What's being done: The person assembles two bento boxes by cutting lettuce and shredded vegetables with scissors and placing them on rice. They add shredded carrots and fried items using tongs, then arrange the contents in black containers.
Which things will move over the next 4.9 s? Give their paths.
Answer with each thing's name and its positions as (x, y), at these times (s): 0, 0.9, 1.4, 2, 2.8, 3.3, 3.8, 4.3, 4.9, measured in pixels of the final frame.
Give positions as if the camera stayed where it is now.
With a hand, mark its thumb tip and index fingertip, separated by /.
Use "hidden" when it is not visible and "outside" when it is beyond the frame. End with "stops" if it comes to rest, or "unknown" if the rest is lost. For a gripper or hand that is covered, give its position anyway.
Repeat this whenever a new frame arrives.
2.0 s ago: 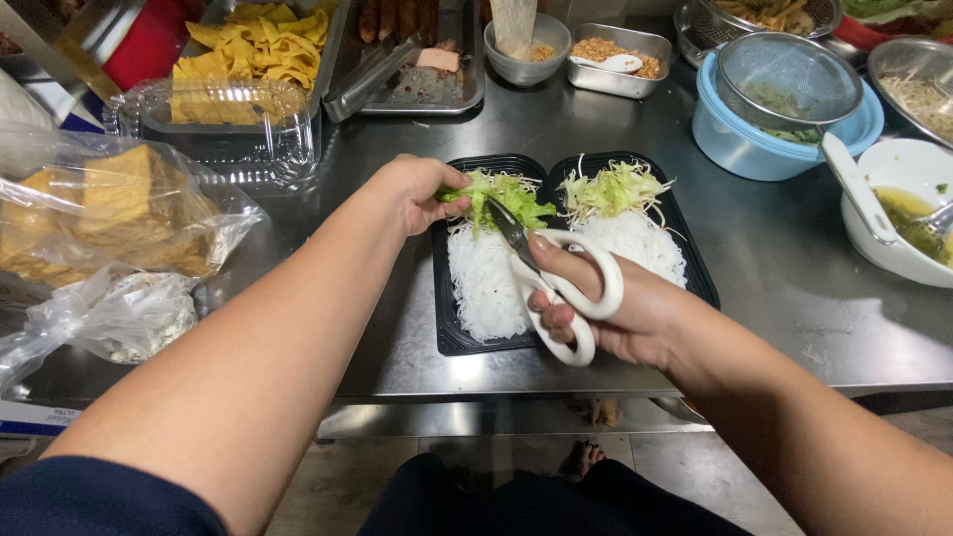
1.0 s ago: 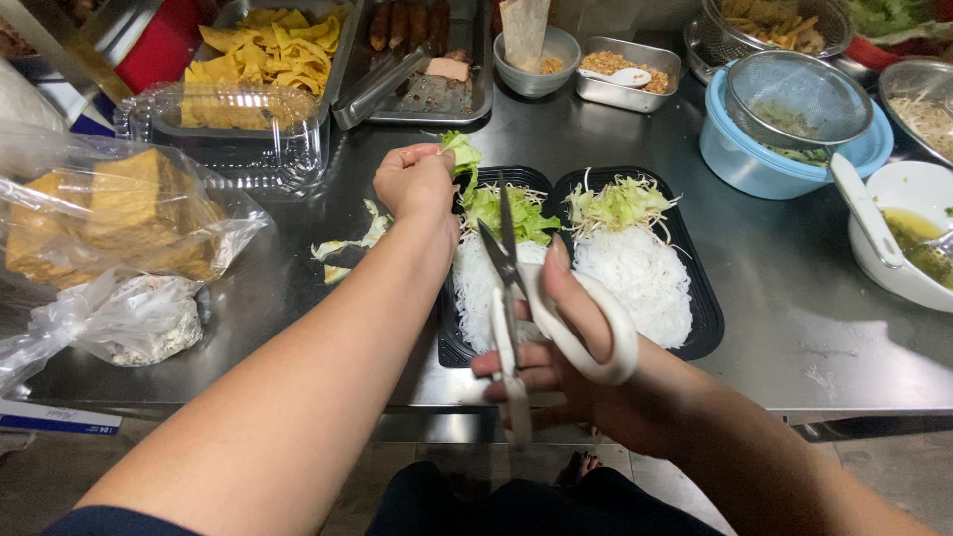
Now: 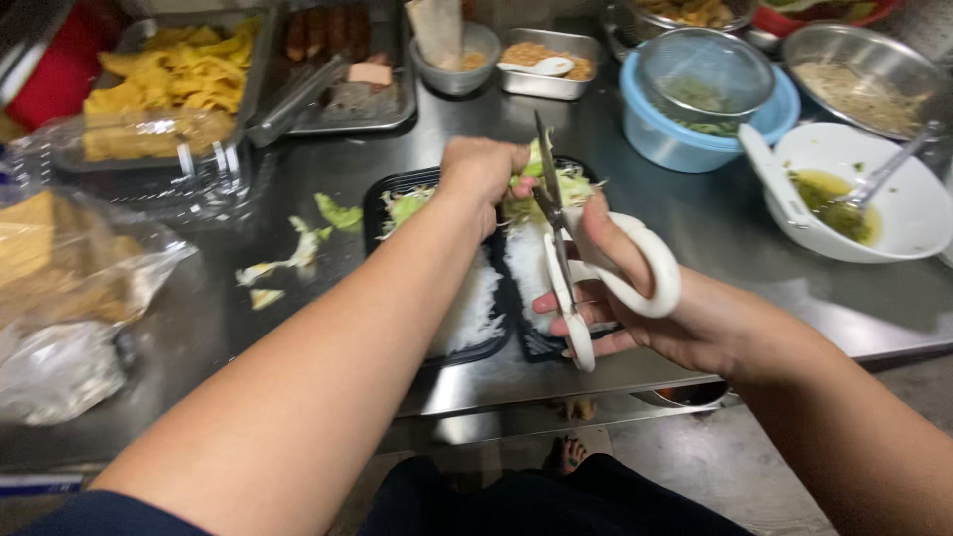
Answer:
white-handled kitchen scissors: (575, 246) (602, 259) (577, 247) (576, 269) (569, 280) (570, 278) (577, 277) (693, 236) (693, 281)
bunch of green lettuce: (530, 167) (522, 199) (527, 188) (535, 188) (541, 185) (544, 191) (543, 193) (550, 207) (550, 207)
left hand: (523, 148)/(522, 152) (518, 183)/(518, 180) (520, 178)/(519, 178) (520, 191)/(521, 185) (518, 181)/(522, 172) (528, 182)/(529, 176) (531, 186)/(529, 178) (514, 169)/(519, 159) (349, 250)/(352, 253)
right hand: (591, 198)/(543, 274) (591, 218)/(572, 264) (578, 194)/(549, 261) (579, 207)/(558, 278) (591, 214)/(537, 282) (573, 220)/(543, 275) (566, 234)/(555, 277) (693, 211)/(671, 252) (593, 218)/(608, 192)

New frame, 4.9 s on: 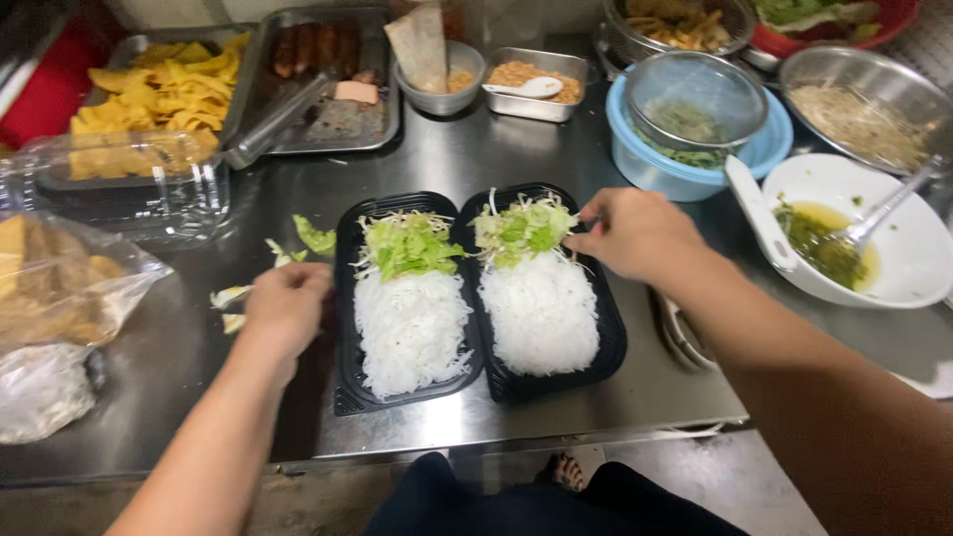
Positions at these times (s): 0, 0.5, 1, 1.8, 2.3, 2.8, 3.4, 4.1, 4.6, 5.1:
black bento tray with noodles: (408, 301) (404, 303) (408, 313) (454, 276) stops
mesh strainer with white handle: (695, 101) (695, 101) (695, 101) outside (807, 4) stops
handful of shredded cucumber: hidden hidden hidden hidden hidden (661, 153) (696, 100) (551, 218) (563, 216) (563, 216)
left hand: (326, 272)/(331, 275) (343, 279)/(328, 251) (348, 293)/(361, 299) (374, 281)/(377, 285) (366, 286)/(370, 289) (369, 280)/(371, 284) (381, 275)/(383, 279) (386, 238)/(360, 219) (385, 251)/(368, 240) (523, 205)/(516, 173)
right hand: (575, 248)/(594, 221) (597, 262)/(619, 236) (681, 266)/(691, 258) (869, 128)/(892, 71) (785, 100)/(821, 36) (654, 187)/(650, 139) (676, 120)/(685, 96) (561, 238)/(543, 202) (619, 159)/(618, 140) (645, 175)/(649, 109)

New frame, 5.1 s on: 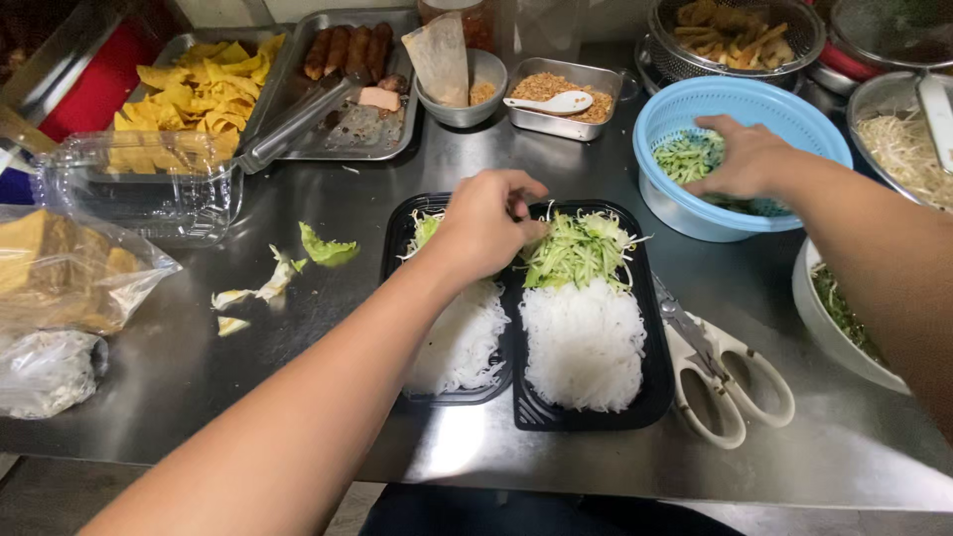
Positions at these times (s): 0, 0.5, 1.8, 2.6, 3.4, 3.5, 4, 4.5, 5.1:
handful of shredded cucumber: (688, 161) (679, 169) (441, 234) (455, 249) stops
pinch of shredded cucumber: hidden hidden hidden hidden (662, 168) (665, 172) (678, 104) (456, 216) hidden
left hand: (538, 232)/(534, 196) (543, 204)/(539, 194) (420, 256)/(403, 230) (421, 258)/(408, 216) (414, 244)/(402, 198) (417, 243)/(403, 196) (431, 242)/(417, 203) (436, 245)/(431, 198) (462, 221)/(466, 188)
right hand: (688, 200)/(701, 126) (666, 195)/(666, 159) (456, 248)/(449, 212) (598, 197)/(611, 158) (674, 201)/(647, 156) (673, 203)/(652, 171) (659, 134)/(661, 116) (475, 235)/(471, 182) outside

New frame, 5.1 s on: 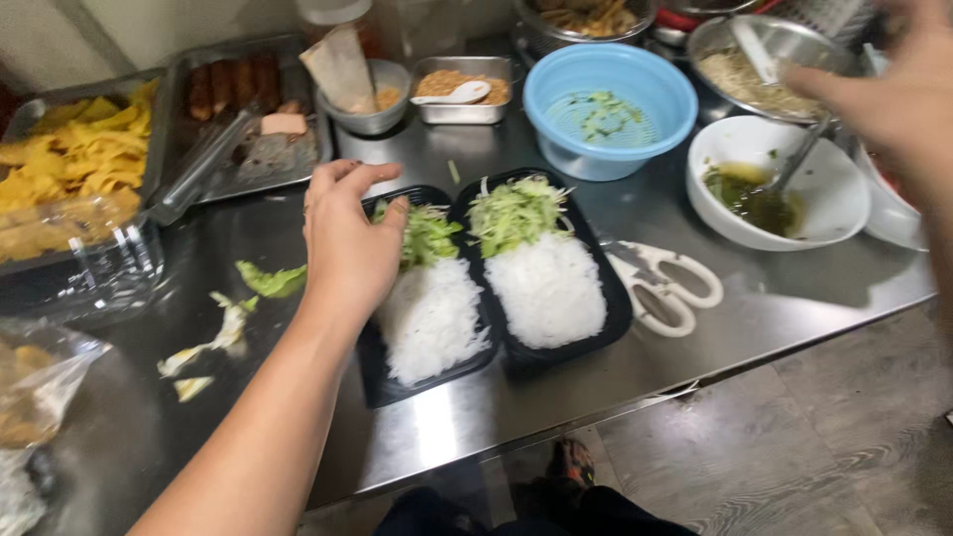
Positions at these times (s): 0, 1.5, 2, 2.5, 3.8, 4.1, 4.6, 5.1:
white-handled kitchen scissors: (652, 280) (652, 280) (652, 280) (652, 280) (655, 301) (671, 285) stops
black bento tray with noodles: (539, 268) (539, 268) (539, 268) (539, 268) (539, 268) (524, 254) (650, 311) (944, 228)
mint green mandoline slicer: hidden (829, 33) (796, 66) (823, 55) stops
left hand: (402, 205)/(397, 174) (628, 188)/(622, 197) (847, 272)/(845, 302) (834, 236)/(837, 251) (432, 332)/(440, 344) (465, 316)/(470, 324) (525, 314)/(541, 285) (782, 166)/(781, 159)
right hand: (780, 93)/(852, 30) (787, 79)/outside (765, 113)/(798, 16) outside (546, 270)/(554, 284) (525, 252)/(539, 242) (615, 271)/(607, 270) (912, 169)/(899, 119)

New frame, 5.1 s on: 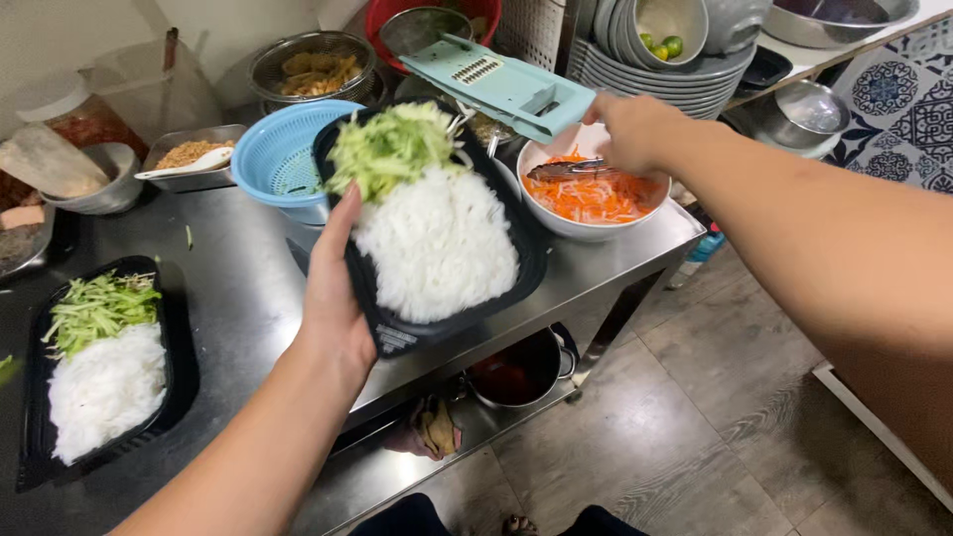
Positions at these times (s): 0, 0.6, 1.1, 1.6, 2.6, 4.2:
black bento tray with noodles: (429, 223) (477, 206) (492, 229) (492, 230) (509, 209) (200, 310)
metal tongs: (573, 170) (599, 163) (625, 165) (628, 178) (673, 138) (631, 132)
portion of shredded carrot and radish: hidden hidden hidden (590, 184) (615, 127) (194, 263)
left hand: (354, 189)/(405, 180) (405, 161)/(454, 161) (420, 179)/(475, 180) (423, 182)/(480, 187) (443, 164)/(497, 168) (150, 282)/(229, 262)
right hand: (602, 164)/(587, 125) (620, 178)/(610, 158) (637, 165)/(691, 165) (632, 191)/(664, 173) (694, 138)/(739, 145) (663, 143)/(665, 178)

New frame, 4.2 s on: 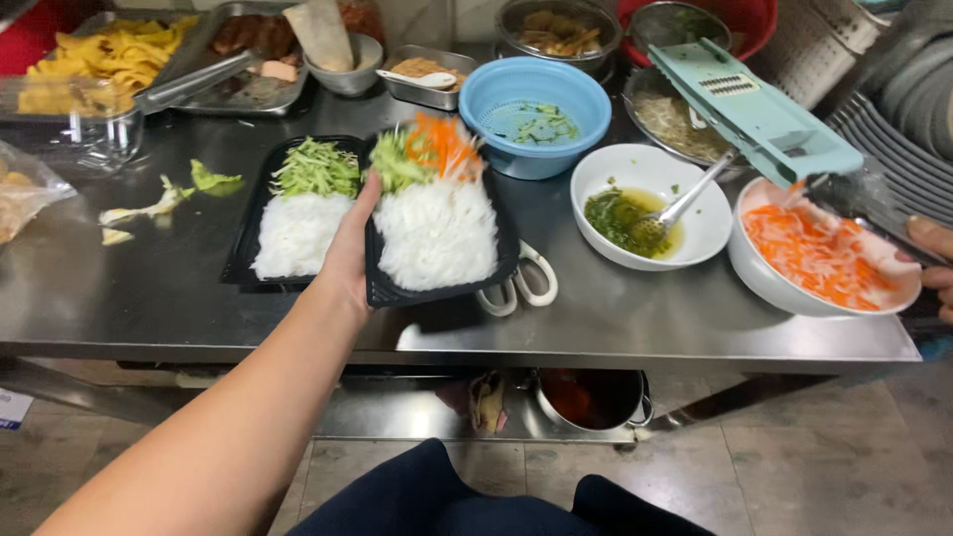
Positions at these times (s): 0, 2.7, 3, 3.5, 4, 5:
black bento tray with noodles: (301, 214) (228, 209) (402, 125) (750, 201) (737, 243) (773, 225)
black bento tray with noodles: (435, 216) (443, 248) stops
metal tongs: (882, 223) (864, 240) (860, 265) (892, 292) outside outside
portion of shredded carrot and radish: hidden hidden hidden (844, 274) (911, 192) (841, 162)
left hand: (378, 173)/(431, 182) (158, 223)/(203, 201) (304, 124)/(342, 127) (665, 173)/(718, 189) (668, 211)/(715, 218) (688, 199)/(738, 214)
right hand: (895, 248)/(874, 285) (885, 243)/(918, 283) (890, 286)/outside (912, 311)/outside outside outside

